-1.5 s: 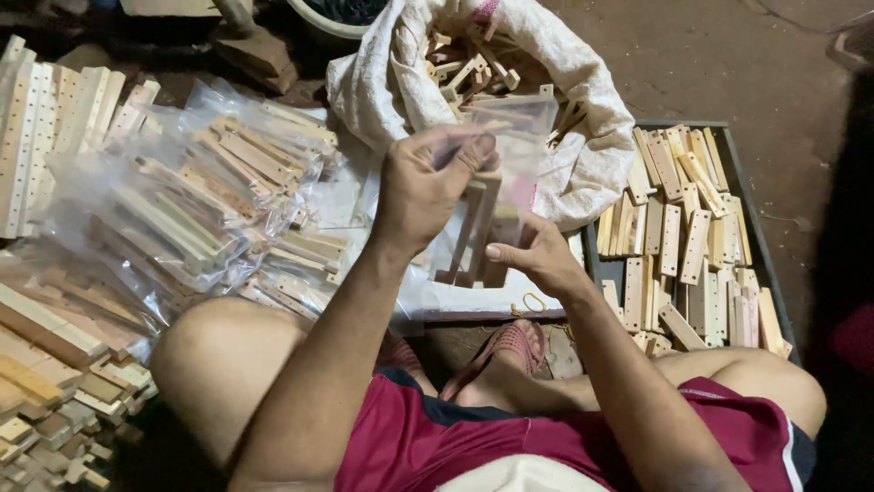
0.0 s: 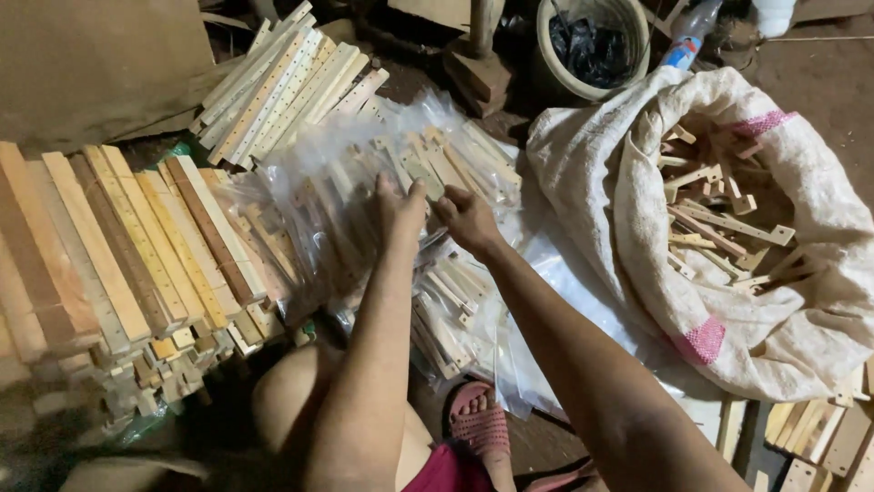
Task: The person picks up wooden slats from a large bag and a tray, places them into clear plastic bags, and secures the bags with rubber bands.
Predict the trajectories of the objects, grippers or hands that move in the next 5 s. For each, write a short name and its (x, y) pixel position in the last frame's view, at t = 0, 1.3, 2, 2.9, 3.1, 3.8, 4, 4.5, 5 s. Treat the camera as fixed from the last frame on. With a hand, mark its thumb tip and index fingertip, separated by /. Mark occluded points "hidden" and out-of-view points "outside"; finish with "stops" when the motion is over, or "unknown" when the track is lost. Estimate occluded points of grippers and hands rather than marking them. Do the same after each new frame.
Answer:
clear plastic bag filled with wooden slats: (414, 178) (475, 212) stops
clear plastic bag: hidden (634, 388) (689, 393) (690, 394) (708, 377) (725, 454) (706, 442) (757, 431) (775, 438)
left hand: (419, 181)/(382, 177) (650, 357)/(639, 338) (677, 357)/(648, 377) (627, 387)/(627, 373) (652, 375)/(647, 367) (741, 438)/(735, 378) (727, 400)/(731, 390) (839, 446)/(779, 404) (832, 398)/(778, 409)
right hand: (438, 199)/(437, 206) (674, 385)/(676, 392) (755, 385)/(746, 394) (799, 386)/(785, 372) (793, 400)/(766, 385) (765, 381)/(736, 415) (760, 408)/(752, 426) (779, 381)/(757, 414) (801, 389)/(808, 431)

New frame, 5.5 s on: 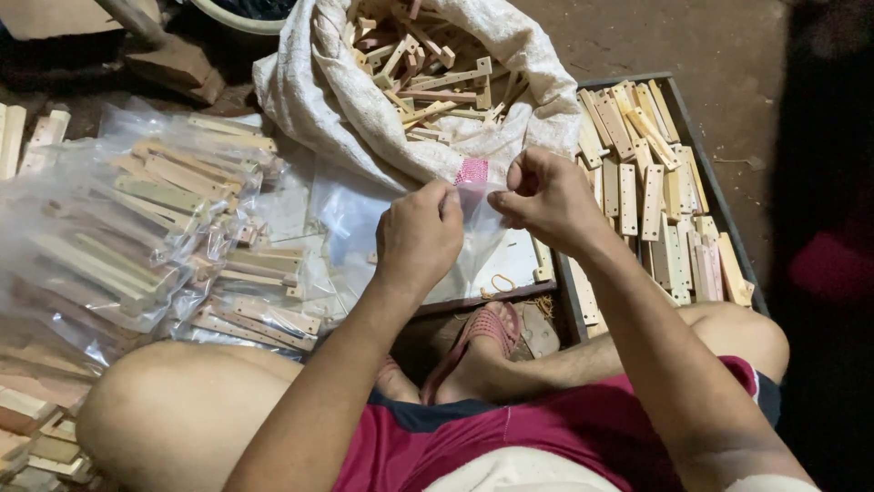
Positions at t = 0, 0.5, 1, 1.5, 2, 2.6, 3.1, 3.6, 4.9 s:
clear plastic bag: (477, 230) (491, 222) (486, 234) (498, 230) (498, 244) (511, 241) (515, 240) (521, 231) (502, 229)
flat wooden slat with holes: hidden hidden (606, 269) (613, 204) (557, 183) (532, 227) (517, 253) hidden hidden
left hand: (452, 202)/(456, 199) (468, 214)/(471, 219) (474, 207)/(476, 207) (482, 205)/(476, 214) (476, 212)/(478, 212) (500, 207)/(496, 210) (494, 215)/(491, 212) (506, 203)/(508, 200) (495, 213)/(493, 212)
right hand: (495, 198)/(511, 191) (510, 186)/(513, 167) (580, 266)/(587, 261) (639, 181)/(652, 191) (584, 184)/(591, 166) (513, 244)/(520, 230) (644, 150)/(642, 168) (625, 228)/(632, 241) (507, 220)/(508, 196)

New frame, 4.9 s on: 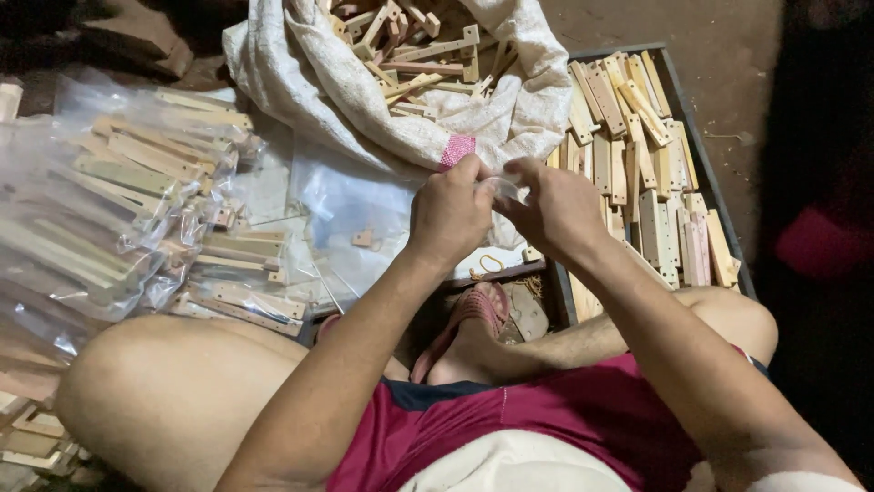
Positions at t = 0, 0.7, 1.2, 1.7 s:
clear plastic bag: (500, 205) (431, 197) (427, 177) (437, 192)
thin wooden piece with block end: (437, 48) (437, 48) (434, 60) (439, 90)
left hand: (493, 188)/(492, 187) (408, 169)/(414, 163) (403, 154)/(411, 154) (414, 174)/(415, 173)
right hand: (505, 196)/(506, 171) (484, 69)/(498, 64) (479, 48)/(487, 56) (452, 132)/(476, 125)

